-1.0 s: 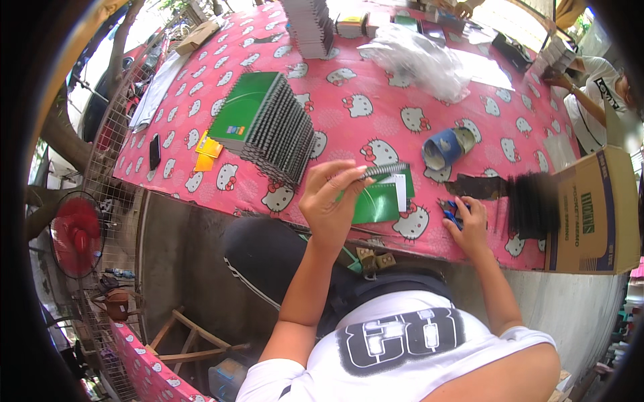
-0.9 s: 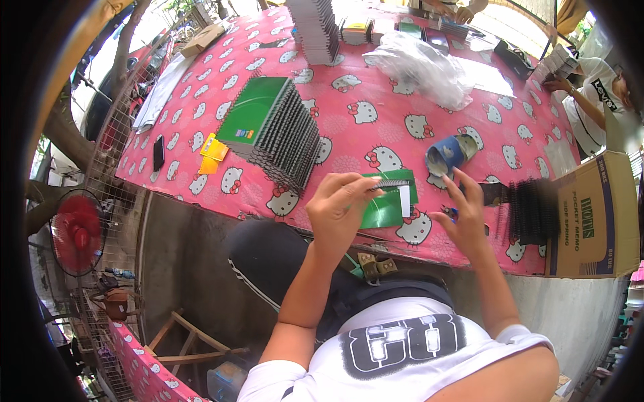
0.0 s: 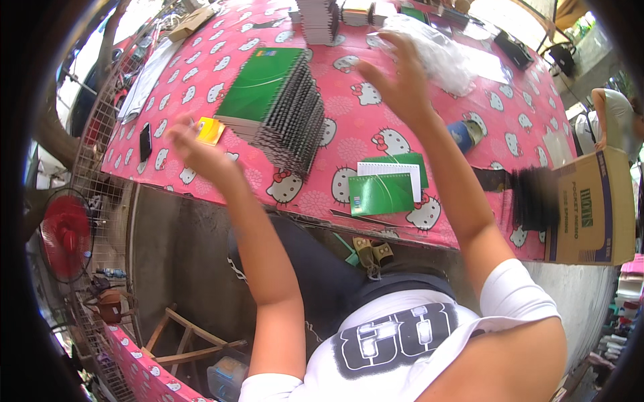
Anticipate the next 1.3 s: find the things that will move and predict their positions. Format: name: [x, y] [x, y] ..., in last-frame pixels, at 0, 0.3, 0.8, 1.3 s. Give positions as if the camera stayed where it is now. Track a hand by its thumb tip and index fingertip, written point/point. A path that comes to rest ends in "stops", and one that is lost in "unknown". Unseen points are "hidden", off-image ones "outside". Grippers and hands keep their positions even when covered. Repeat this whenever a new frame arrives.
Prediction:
unbound green notebook with white pages: [383, 191] [390, 185] [396, 168] [386, 162]
left hand: [169, 131]/[188, 116] [236, 221]/[215, 175] [381, 175]/[380, 143] [409, 168]/[407, 159]
right hand: [351, 72]/[377, 35] [407, 182]/[424, 167] [405, 172]/[416, 157] [495, 173]/[506, 174]

